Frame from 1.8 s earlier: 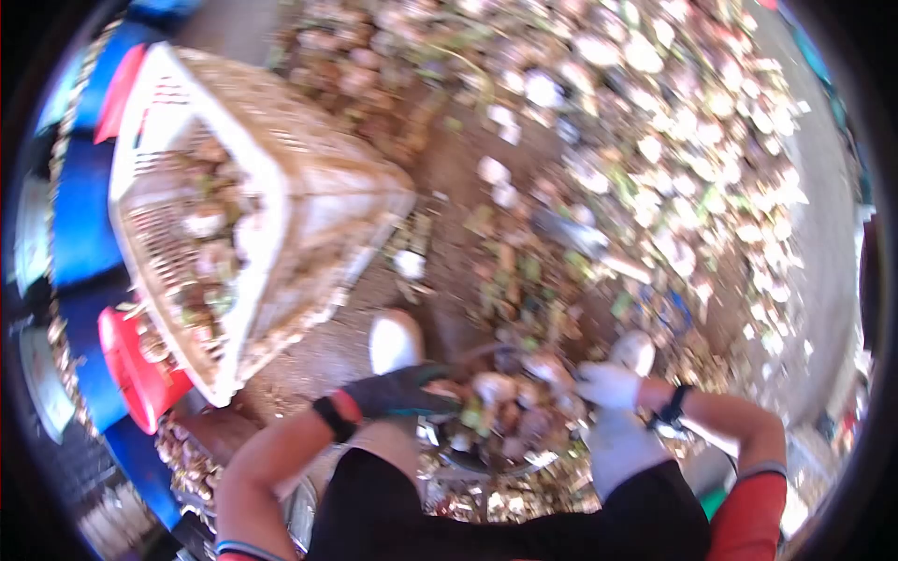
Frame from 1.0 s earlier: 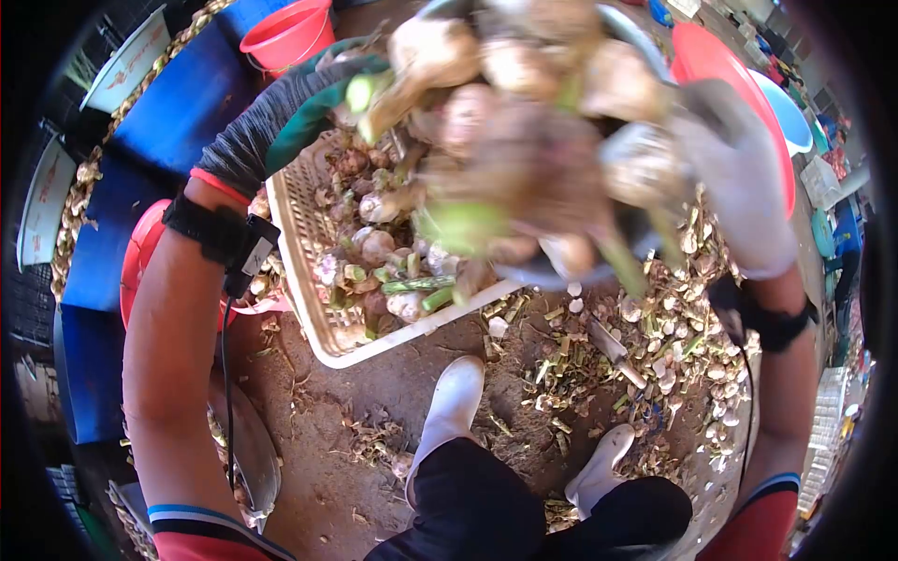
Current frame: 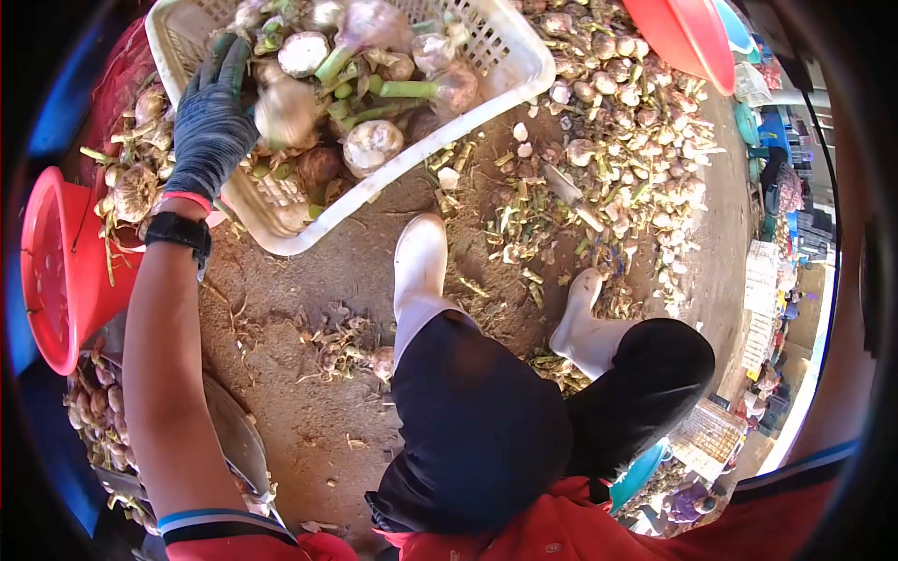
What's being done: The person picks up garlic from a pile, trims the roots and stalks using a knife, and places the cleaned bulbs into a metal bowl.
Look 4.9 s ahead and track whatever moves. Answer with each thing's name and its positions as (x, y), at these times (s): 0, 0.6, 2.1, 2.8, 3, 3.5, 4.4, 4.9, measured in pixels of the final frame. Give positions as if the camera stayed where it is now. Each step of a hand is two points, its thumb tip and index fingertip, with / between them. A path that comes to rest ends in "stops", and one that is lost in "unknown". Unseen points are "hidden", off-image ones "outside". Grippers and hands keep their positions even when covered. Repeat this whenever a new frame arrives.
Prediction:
metal bowl: (595, 18) (775, 249) (535, 248) (535, 248) (535, 248) (535, 248) (535, 248) (547, 248)
wooden-handled knife: (572, 196) (572, 196) (572, 196) (572, 196) (572, 196) (572, 196) (571, 198) (582, 178)
dirty garlic bulb with roots: hidden hidden (425, 423) (403, 316) (394, 261) (558, 240) (558, 240) (524, 231)
brownish garlic bulb: hidden hidden hidden hidden (561, 303) (514, 265) (514, 265) (555, 275)

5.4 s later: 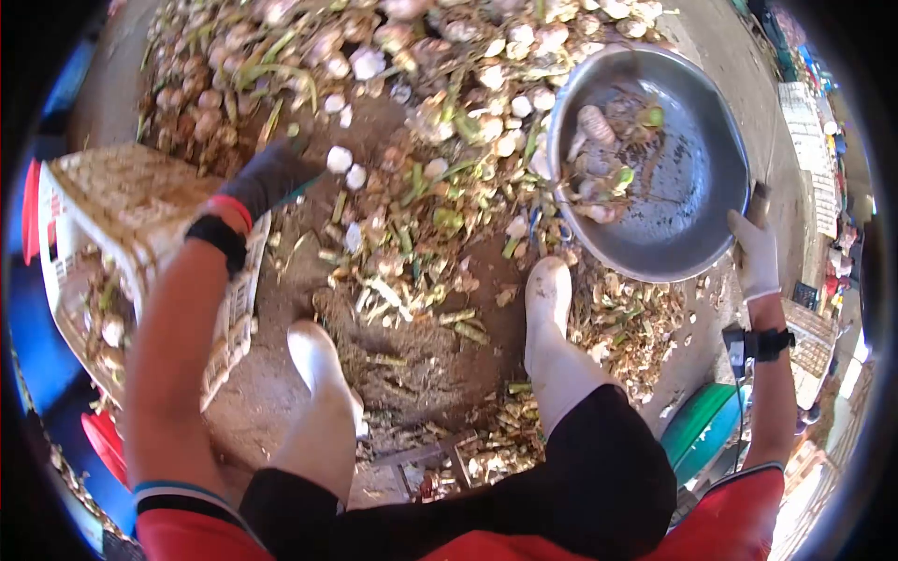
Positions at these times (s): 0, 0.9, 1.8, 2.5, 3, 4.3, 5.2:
metal bowl: (648, 163) (529, 258) (492, 322) stops
wooden-handled knife: (491, 188) (620, 196) (585, 150) (645, 162) (566, 135) (537, 207) (545, 181)
dirty garlic bulb with roots: (595, 129) (495, 225) (447, 311) stops
brownish garlic bulb: (600, 203) (506, 310) (485, 354) stops
large garlic bulb with thick stalk: hidden hidden hidden hidden (489, 63) (504, 207) (536, 180)
left hand: (323, 171)/(317, 150) (387, 328)/(390, 289) (477, 61)/(462, 12) (535, 88)/(527, 66) (493, 117)/(505, 98) (532, 202)/(516, 188) (564, 215)/(523, 165)
right hand: (727, 217)/(732, 189) (616, 258)/(615, 252) (586, 212)/(585, 203) (631, 190)/(637, 188) (571, 172)/(577, 164) (541, 211)/(549, 217) (570, 207)/(564, 209)

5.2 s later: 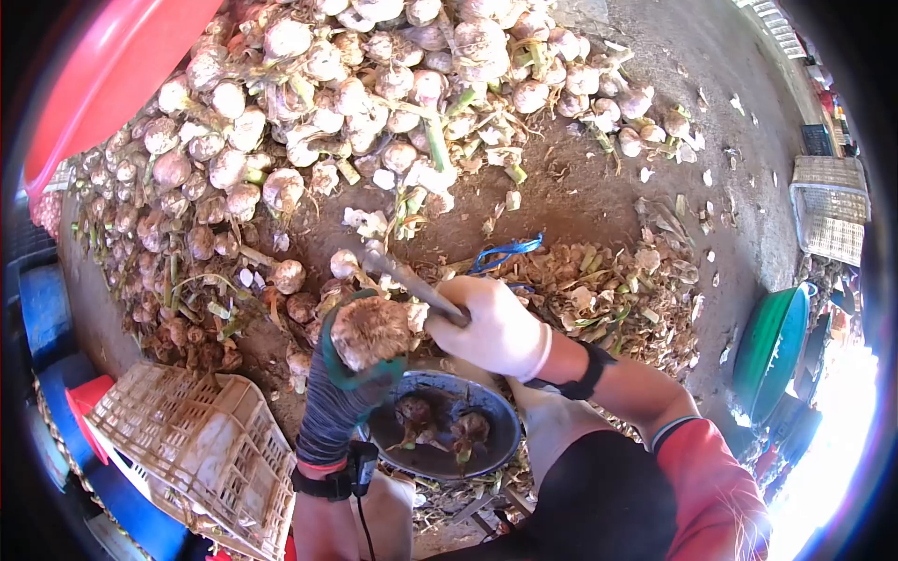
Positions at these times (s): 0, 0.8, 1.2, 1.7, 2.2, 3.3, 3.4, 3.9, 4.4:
wooden-handled knife: (414, 285) (399, 353) (447, 221) (535, 206) (482, 241) (396, 361) (398, 367) (442, 290) (435, 276)
pinkish garlic bulb with green stalk: hidden hidden (429, 245) (459, 245) (397, 310) (372, 342) (369, 348) (452, 469) (437, 412)
left hand: (404, 363)/(364, 307) (394, 369)/(385, 356) (392, 382)/(393, 358) (474, 263)/(469, 222) (437, 316)/(410, 288) (406, 379)/(388, 353) (403, 374)/(384, 351) (430, 449)/(438, 421) (330, 304)/(316, 289)
right hand: (430, 324)/(435, 318) (437, 333)/(443, 321) (464, 256)/(472, 257) (532, 241)/(538, 247) (495, 273)/(503, 274) (441, 362)/(449, 348) (440, 364)/(448, 351) (459, 300)/(469, 301) (444, 294)/(460, 291)

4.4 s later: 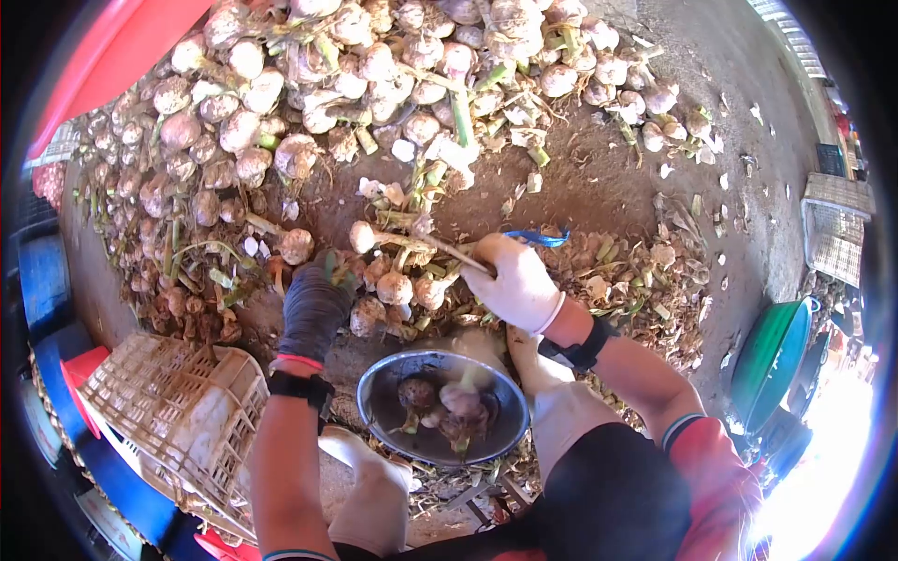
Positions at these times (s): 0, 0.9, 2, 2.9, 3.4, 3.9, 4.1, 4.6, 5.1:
wooden-handled knife: (455, 252) (397, 361) (402, 388) (443, 252) (465, 297) (440, 274) (427, 257) (406, 368) (464, 288)
garlic bulb with stalk: (334, 272) (382, 330) (327, 287) (448, 391) stops
pale garlic bulb: (394, 289) (394, 289) (394, 289) (395, 287) (387, 307) (397, 362) (416, 321) (398, 336) (481, 461)
left hand: (339, 276)/(325, 260) (395, 371)/(375, 329) (323, 313)/(311, 272) (414, 290)/(390, 269) (397, 312)/(376, 282) (409, 339)/(384, 299) (447, 359)/(407, 295) (415, 364)/(381, 319) (484, 468)/(476, 408)
right hand: (464, 271)/(479, 270) (448, 350)/(460, 333) (444, 366)/(458, 358) (464, 282)/(476, 286) (459, 304)/(474, 303) (465, 305)/(475, 304) (437, 312)/(442, 324) (456, 363)/(464, 347) (464, 297)/(479, 297)

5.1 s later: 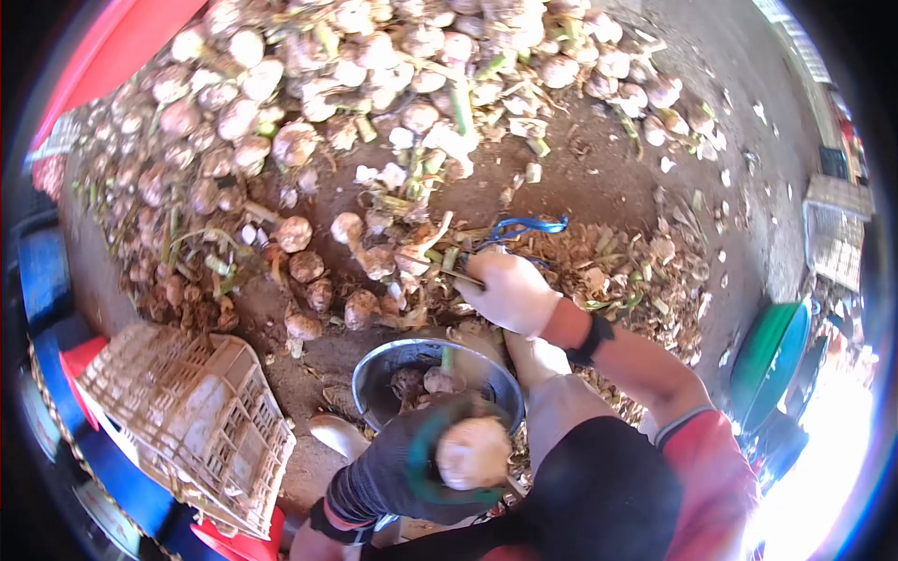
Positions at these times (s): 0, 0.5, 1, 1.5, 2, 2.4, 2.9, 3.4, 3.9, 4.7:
wooden-handled knife: (460, 276) (460, 273) (462, 272) (438, 231) (394, 355) (401, 336) (438, 208) (398, 287) (399, 329) (403, 293)
pale garlic bulb: (473, 452) (479, 373) (479, 373) (479, 373) (479, 373) (479, 373) (479, 373) (479, 373) hidden hidden
large brownish garlic bulb: (361, 309) (360, 297) (363, 352) (420, 318) (386, 318) (382, 328) (420, 420) hidden hidden hidden
small garlic bulb with long stalk: (347, 229) (347, 229) (347, 229) (347, 229) (347, 229) (347, 229) (347, 229) (392, 262) (377, 304) (398, 327)
left hand: (476, 458)/(469, 396) (387, 328)/(372, 288) (396, 361)/(377, 317) (447, 355)/(400, 283) (401, 361)/(376, 318) (416, 379)/(410, 348) (357, 245)/(330, 246) (389, 304)/(376, 269) (392, 332)/(377, 301) (401, 333)/(401, 306)
right hand: (460, 285)/(475, 286) (450, 282)/(471, 283) (469, 284)/(480, 286) (440, 281)/(442, 297) (451, 350)/(458, 330) (445, 313)/(456, 304) (456, 247)/(467, 252) (443, 300)/(454, 291) (438, 321)/(444, 302) (447, 301)/(466, 299)

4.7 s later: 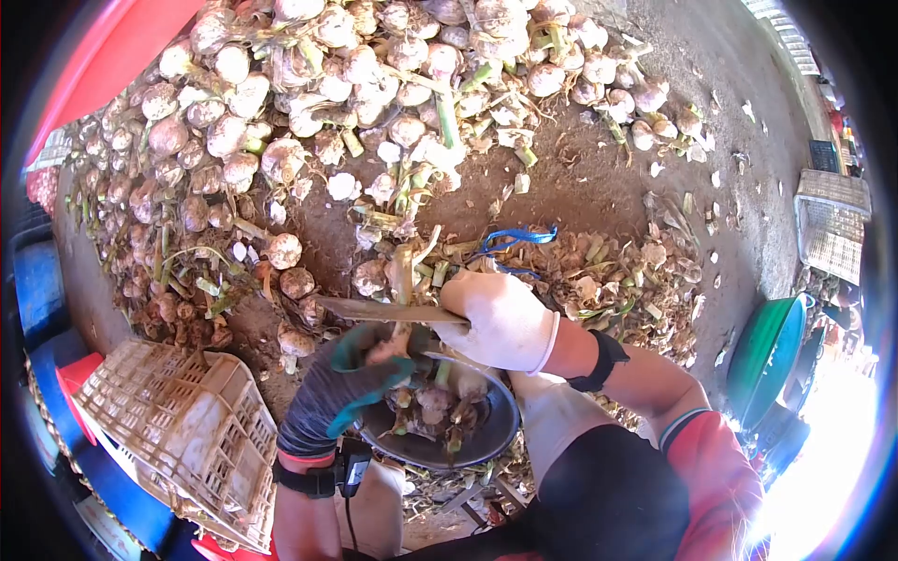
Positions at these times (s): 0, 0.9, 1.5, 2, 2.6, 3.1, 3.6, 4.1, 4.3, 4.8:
wooden-handled knife: (393, 311) (437, 253) (435, 251) (447, 247) (429, 261) (435, 250) (440, 263) (416, 296) (439, 291) (388, 292)
small garlic bulb: hidden (375, 281) (337, 269) (338, 337) (209, 558) hidden hidden hidden hidden hidden
garlic bulb with curved dry stalk: (404, 272) (404, 272) (404, 272) hidden hidden hidden (408, 263) (368, 353) (357, 375) (383, 339)
left hand: (391, 351)/(391, 324) (357, 291)/(355, 280) (346, 284)/(327, 256) (339, 360)/(332, 316) outside/(197, 554) (219, 397)/(197, 373) (419, 279)/(407, 257) (355, 327)/(371, 325) (347, 342)/(373, 344) (402, 364)/(375, 315)
right hand: (437, 318)/(456, 315) (456, 286)/(470, 288) (457, 285)/(471, 287) (455, 286)/(458, 281) (441, 295)/(447, 298) (442, 290)/(446, 284) (454, 286)/(468, 287) (420, 304)/(441, 302) (424, 299)/(445, 297) (411, 338)/(416, 334)

